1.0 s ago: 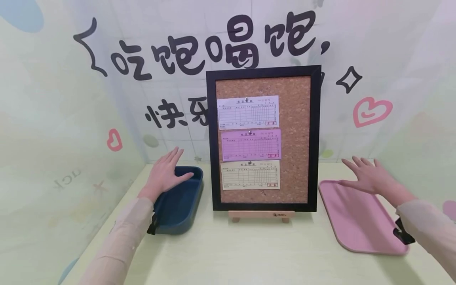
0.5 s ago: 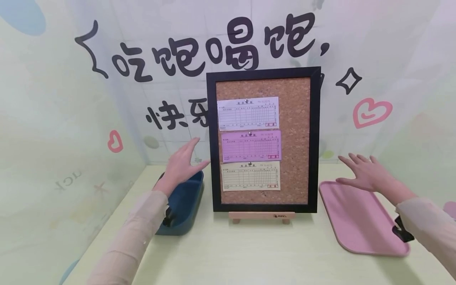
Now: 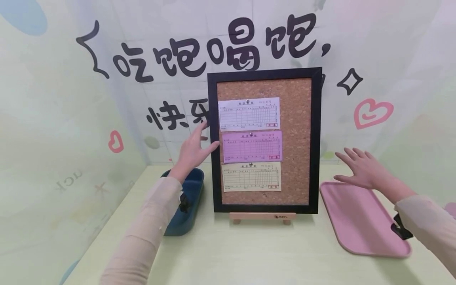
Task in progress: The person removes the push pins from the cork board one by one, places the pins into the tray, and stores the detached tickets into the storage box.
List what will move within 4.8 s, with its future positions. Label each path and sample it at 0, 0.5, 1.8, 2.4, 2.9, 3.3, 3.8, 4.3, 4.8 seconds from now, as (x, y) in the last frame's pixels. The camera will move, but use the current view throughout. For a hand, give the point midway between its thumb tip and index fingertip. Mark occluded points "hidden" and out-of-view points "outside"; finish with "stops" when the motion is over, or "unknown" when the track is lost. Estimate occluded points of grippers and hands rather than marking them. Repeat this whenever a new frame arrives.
left hand: (207, 131) (211, 119) stops
right hand: (329, 166) (326, 163) (306, 131) (281, 122) (266, 117) (257, 107) (245, 101) stops

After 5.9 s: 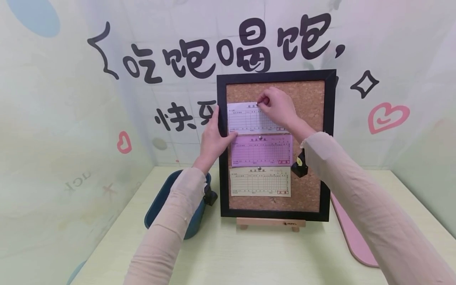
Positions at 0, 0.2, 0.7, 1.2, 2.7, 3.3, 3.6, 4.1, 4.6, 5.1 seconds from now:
metal push pin: (258, 104) (258, 103) (258, 104) (257, 104) (258, 105) (261, 109) (264, 113) (267, 119) stops
left hand: (220, 119) (221, 119) (221, 119) (221, 119) (221, 119) (221, 119) (221, 119) (229, 115) (231, 113) (229, 109)
right hand: (253, 103) (253, 103) (253, 104) (253, 103) (254, 104) (256, 109) (260, 113) (263, 121) stops

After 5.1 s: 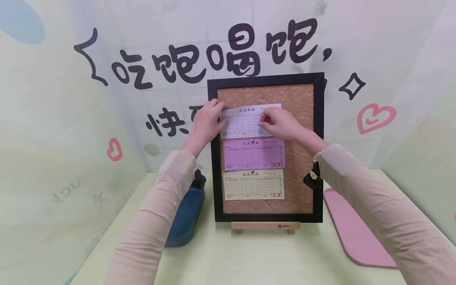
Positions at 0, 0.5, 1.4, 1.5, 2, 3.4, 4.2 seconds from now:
white paper ticket: (252, 121) (251, 123) (230, 128) (223, 132) (199, 149) (182, 210) (183, 213)
metal push pin: (259, 123) (260, 124) (287, 135) (294, 139) (316, 165) (352, 222) (353, 228)
left hand: (220, 113) (218, 114) (194, 128) (187, 132) (164, 155) (157, 217) (163, 220)
right hand: (255, 124) (255, 124) (281, 136) (288, 140) (312, 167) (347, 223) (347, 229)

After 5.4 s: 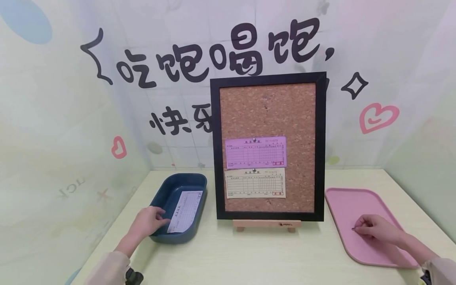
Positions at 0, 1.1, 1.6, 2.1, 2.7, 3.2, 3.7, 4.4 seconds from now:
left hand: (161, 218) (210, 154) (215, 151) stops
right hand: (348, 229) (317, 182) (291, 167) (269, 152) (256, 142) (251, 141) stops

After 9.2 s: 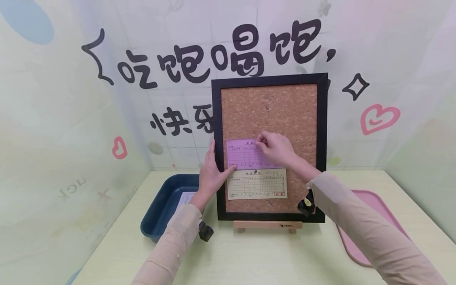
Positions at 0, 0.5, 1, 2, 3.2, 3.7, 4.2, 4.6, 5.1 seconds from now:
pink paper ticket: (256, 154) (256, 154) (256, 154) (257, 154) (258, 155) (253, 155) (240, 161) (220, 166) (200, 179)
metal push pin: (256, 142) (261, 145) (264, 149) (266, 151) (267, 152) (276, 156) (287, 167) (304, 174) (327, 184)
left hand: (219, 153) (218, 152) (221, 150) (226, 145) (226, 142) (222, 144) (206, 152) (186, 159) (166, 175)
right hand: (250, 144) (256, 147) (259, 151) (261, 154) (262, 155) (270, 158) (283, 169) (300, 176) (322, 187)

